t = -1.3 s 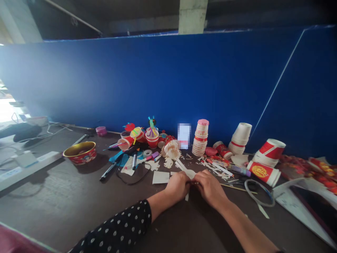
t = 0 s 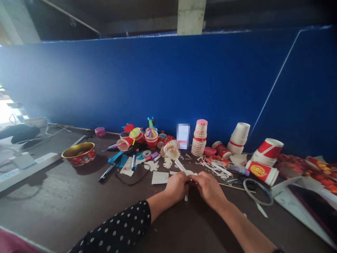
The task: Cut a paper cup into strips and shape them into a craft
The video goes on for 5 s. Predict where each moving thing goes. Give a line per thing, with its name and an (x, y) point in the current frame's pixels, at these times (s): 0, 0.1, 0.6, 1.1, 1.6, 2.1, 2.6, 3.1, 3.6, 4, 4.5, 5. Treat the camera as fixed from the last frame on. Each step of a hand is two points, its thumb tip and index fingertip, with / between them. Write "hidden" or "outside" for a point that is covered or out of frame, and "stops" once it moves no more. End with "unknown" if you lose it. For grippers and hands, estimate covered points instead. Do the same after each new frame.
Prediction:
thin wooden stick: (194, 183) (194, 183) (209, 181) (208, 182) (202, 183) (197, 189) (197, 190) (197, 191) (196, 193) stops
left hand: (187, 185)/(189, 186) (188, 185)/(189, 186) (189, 186)/(190, 187) (183, 190)/(190, 185) (190, 198)/(190, 189) (190, 194)/(188, 198) (191, 193)/(188, 196) (190, 193)/(190, 195) (189, 193)/(190, 196) (187, 192)/(190, 196) (187, 190)/(189, 193) (187, 190)/(188, 192)
right hand: (194, 181)/(187, 177) (194, 182)/(187, 177) (215, 180)/(211, 176) (216, 183)/(215, 186) (210, 182)/(208, 187) (205, 190)/(202, 193) (206, 191)/(202, 195) (205, 191)/(201, 196) (203, 192)/(200, 198) (202, 193)/(197, 198) (199, 196)/(193, 197) (197, 197)/(197, 200)

